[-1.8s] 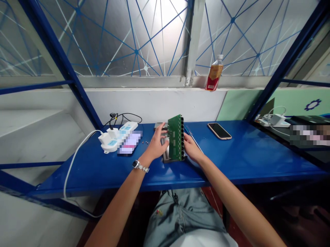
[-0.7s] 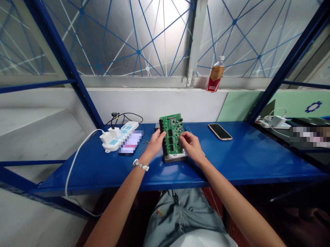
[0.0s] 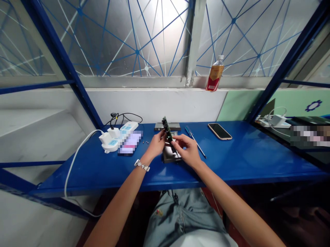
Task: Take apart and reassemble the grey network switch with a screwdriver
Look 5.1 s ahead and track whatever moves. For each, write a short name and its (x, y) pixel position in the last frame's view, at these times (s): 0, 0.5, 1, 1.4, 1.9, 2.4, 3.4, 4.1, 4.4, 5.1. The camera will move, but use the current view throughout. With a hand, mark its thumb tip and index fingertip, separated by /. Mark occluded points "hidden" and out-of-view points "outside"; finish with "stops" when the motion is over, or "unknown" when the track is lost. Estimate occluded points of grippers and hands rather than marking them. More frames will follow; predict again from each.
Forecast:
green circuit board: (168, 133) (171, 134) (174, 134) (175, 136) (178, 136) (176, 137) (176, 137) (177, 142) (181, 143) (174, 139)
left hand: (171, 133)/(172, 131) (169, 132)/(169, 130) (168, 133)/(167, 128) (174, 137)/(170, 133) (174, 138)/(175, 132) (166, 130)/(166, 132) (182, 149)/(178, 135) (173, 144)/(175, 127) (171, 142)/(173, 124) (172, 134)/(174, 132)
right hand: (173, 143)/(171, 140) (176, 141)/(173, 138) (183, 134)/(181, 133) (182, 135)/(183, 135) (178, 137)/(179, 140) (175, 139)/(170, 137) (178, 137)/(178, 138) (178, 137)/(181, 147) (178, 139)/(177, 141) (176, 140)/(178, 145)

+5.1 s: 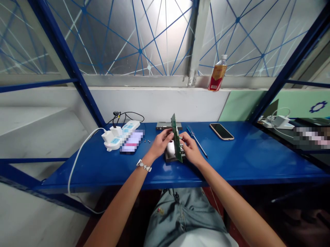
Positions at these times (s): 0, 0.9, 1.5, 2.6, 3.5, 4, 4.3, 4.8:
green circuit board: (176, 138) (174, 135) (179, 136) (172, 133) (176, 136) (178, 138) (181, 136) (178, 134)
left hand: (174, 133)/(176, 131) (167, 129)/(168, 130) (177, 139)/(174, 128) (169, 130)/(167, 131) (174, 134)/(168, 135) (177, 138)/(174, 137) (179, 140)/(179, 135) (175, 136)/(175, 134)
right hand: (178, 139)/(179, 144) (180, 136)/(179, 136) (179, 136)/(177, 138) (174, 145)/(172, 139) (181, 136)/(180, 141) (177, 138)/(174, 145) (177, 138)/(174, 144) (180, 136)/(180, 140)

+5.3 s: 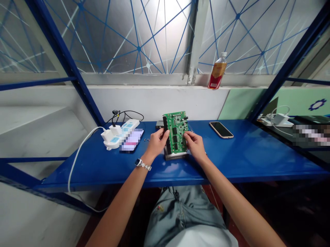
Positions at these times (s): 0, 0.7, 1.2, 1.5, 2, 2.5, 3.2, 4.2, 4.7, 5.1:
green circuit board: (176, 133) (176, 135) (176, 129) (179, 137) (176, 137) (178, 136) (169, 129) (174, 136) (176, 133) (182, 135)
left hand: (170, 131)/(164, 139) (166, 130)/(163, 140) (169, 133)/(169, 130) (161, 130)/(170, 129) (168, 131)/(165, 122) (174, 137)/(174, 124) (165, 129)/(164, 125) (174, 135)/(169, 126) (169, 130)/(167, 130) (179, 135)/(177, 128)
right hand: (183, 134)/(181, 137) (182, 136)/(181, 141) (190, 133)/(184, 135) (189, 134)/(183, 130) (183, 138)/(182, 129) (180, 140)/(178, 129) (180, 142)/(175, 138) (175, 151)/(175, 129) (185, 135)/(183, 144) unknown

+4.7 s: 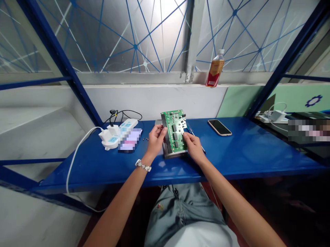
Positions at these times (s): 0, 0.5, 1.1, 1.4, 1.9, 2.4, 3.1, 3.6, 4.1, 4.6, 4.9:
green circuit board: (174, 132) (180, 134) (182, 130) (179, 132) (177, 135) (184, 137) (187, 139) (188, 140) (174, 141) stops
left hand: (167, 128)/(166, 129) (177, 133)/(176, 127) (179, 123)/(179, 125) (175, 126)/(172, 127) (175, 128)/(171, 127) (165, 127)/(166, 127) (164, 129)/(166, 129) (164, 128)/(167, 130) (160, 124)/(166, 127) (159, 124)/(165, 127) (161, 125)/(166, 128)

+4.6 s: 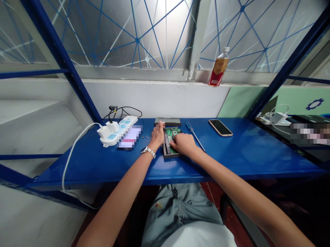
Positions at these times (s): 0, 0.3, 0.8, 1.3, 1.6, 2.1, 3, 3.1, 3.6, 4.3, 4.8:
blue-handled screwdriver: (195, 135) (195, 135) (195, 135) (197, 135) (196, 132) (192, 122) (193, 122) (192, 123) (192, 122) (194, 121) (196, 113)
small screw: hidden hidden hidden hidden hidden (147, 136) (164, 124) (164, 125) (165, 124) (165, 124) (169, 123)
left hand: (159, 122)/(165, 125) (162, 123)/(167, 126) (165, 127)/(167, 127) (165, 136)/(167, 125) (167, 135)/(167, 125) (145, 135)/(147, 136) (162, 123)/(161, 125) (162, 124)/(161, 125) (162, 123)/(161, 124) (164, 122)/(163, 124) (168, 123)/(167, 125)
right hand: (173, 141)/(177, 143) (174, 141)/(177, 143) (169, 142)/(173, 144) (193, 134)/(196, 132) (193, 129)/(195, 132) (190, 118)/(190, 123) (188, 120)/(186, 123) (187, 120)/(184, 123) (189, 120)/(185, 123) (190, 118)/(187, 122) (190, 114)/(190, 116)

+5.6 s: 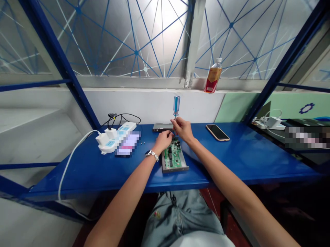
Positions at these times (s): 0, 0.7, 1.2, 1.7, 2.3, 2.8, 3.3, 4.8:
right hand: (172, 120)/(175, 127) (173, 121)/(175, 126) (172, 122)/(175, 128) (175, 126)/(173, 125) (174, 126)/(178, 126) stops

